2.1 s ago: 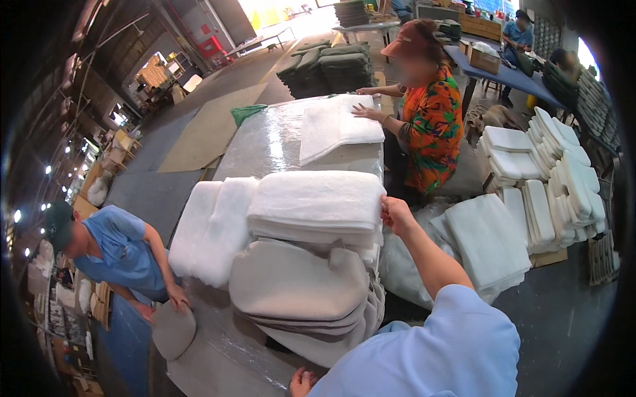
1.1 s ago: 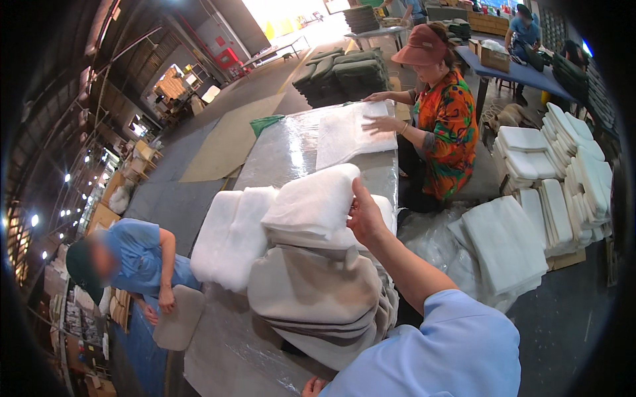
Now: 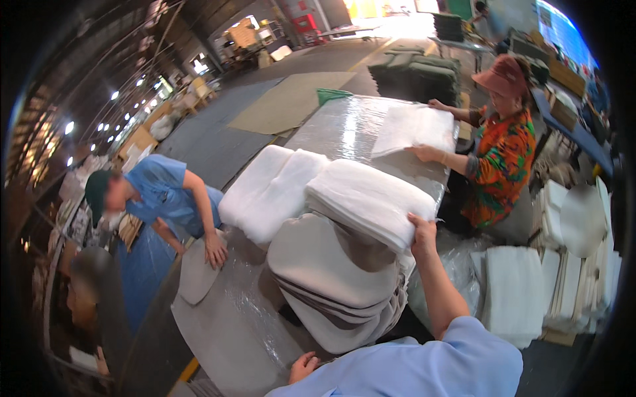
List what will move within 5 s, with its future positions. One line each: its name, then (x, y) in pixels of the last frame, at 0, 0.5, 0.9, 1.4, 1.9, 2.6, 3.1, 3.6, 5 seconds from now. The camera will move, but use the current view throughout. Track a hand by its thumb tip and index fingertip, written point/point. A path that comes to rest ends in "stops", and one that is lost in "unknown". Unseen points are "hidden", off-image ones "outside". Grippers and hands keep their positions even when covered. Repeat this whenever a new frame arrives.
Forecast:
white foam cushion pad: (370, 201) (327, 263) (265, 372) (269, 393) (271, 393) (277, 394) (275, 395) (274, 394) outside
left hand: (314, 356)/(313, 351) (230, 325)/(240, 315) (229, 396)/(234, 390) outside outside outside outside outside outside
right hand: (408, 214)/(418, 205) (417, 269)/(412, 250) (330, 357)/(328, 336) (302, 369)/(306, 359) (319, 367)/(320, 354) (308, 369)/(317, 355) (296, 366)/(304, 361) (294, 366)/(301, 361) (303, 387)/(297, 372)

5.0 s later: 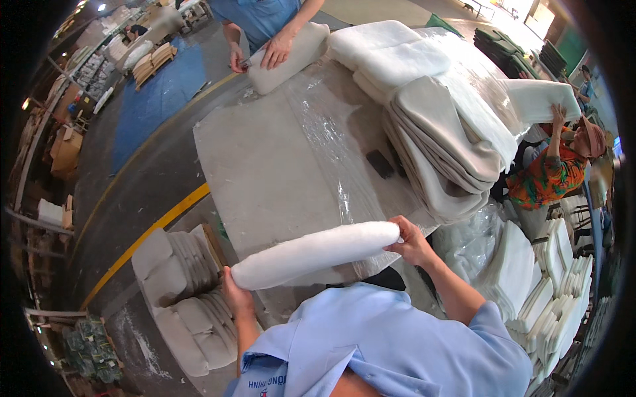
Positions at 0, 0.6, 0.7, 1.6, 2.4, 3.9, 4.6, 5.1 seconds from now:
white foam cushion pad: (316, 253) (320, 251) (321, 254) (320, 261) (326, 265) (332, 261) stops
gray fabric cushion cover: (444, 129) (444, 129) (444, 129) (452, 129) (383, 138) (320, 184) (329, 205) (353, 217)
left hand: (220, 267)/(231, 260) (333, 263)/(323, 236) (336, 269)/(328, 238) (335, 273)/(329, 247) (344, 282)/(335, 254) (268, 213)/(281, 203) (255, 216)/(257, 206) (238, 173)/(246, 169)
right hand: (383, 248)/(384, 226) (386, 253)/(385, 231) (390, 253)/(386, 227) (408, 112)/(405, 111) (420, 138)/(416, 128) (384, 117)/(364, 114) (321, 173)/(330, 158) (395, 183)/(404, 173)

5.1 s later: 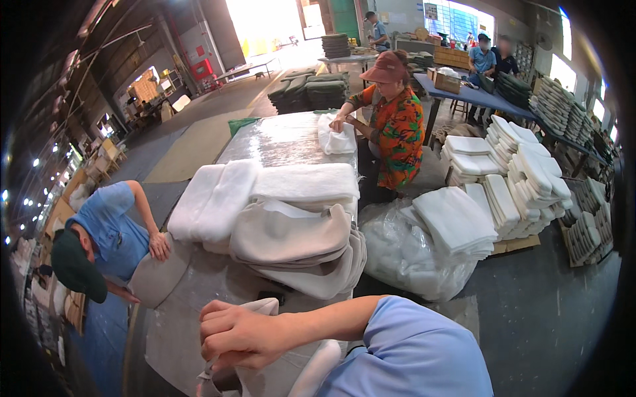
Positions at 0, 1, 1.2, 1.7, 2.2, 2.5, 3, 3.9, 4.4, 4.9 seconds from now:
gray fabric cushion cover: (253, 375) (232, 381) (238, 376) (253, 376) (259, 361) (259, 358) (230, 369) (223, 383) (222, 362) (222, 340)
left hand: (188, 386)/(192, 378) (216, 394)/(206, 395) outside/(228, 396) (226, 391)/(234, 372) (232, 376)/(239, 364) (237, 370)/(241, 358) outside/(241, 382) outside outside/(265, 390) (257, 387)/(237, 379)
right hand: (218, 371)/(218, 361) (227, 338)/(223, 334) (229, 340)/(225, 334) (251, 338)/(240, 323) (249, 321)/(248, 318) (245, 323)/(243, 319) (248, 326)/(245, 323) (206, 306)/(198, 304) unknown

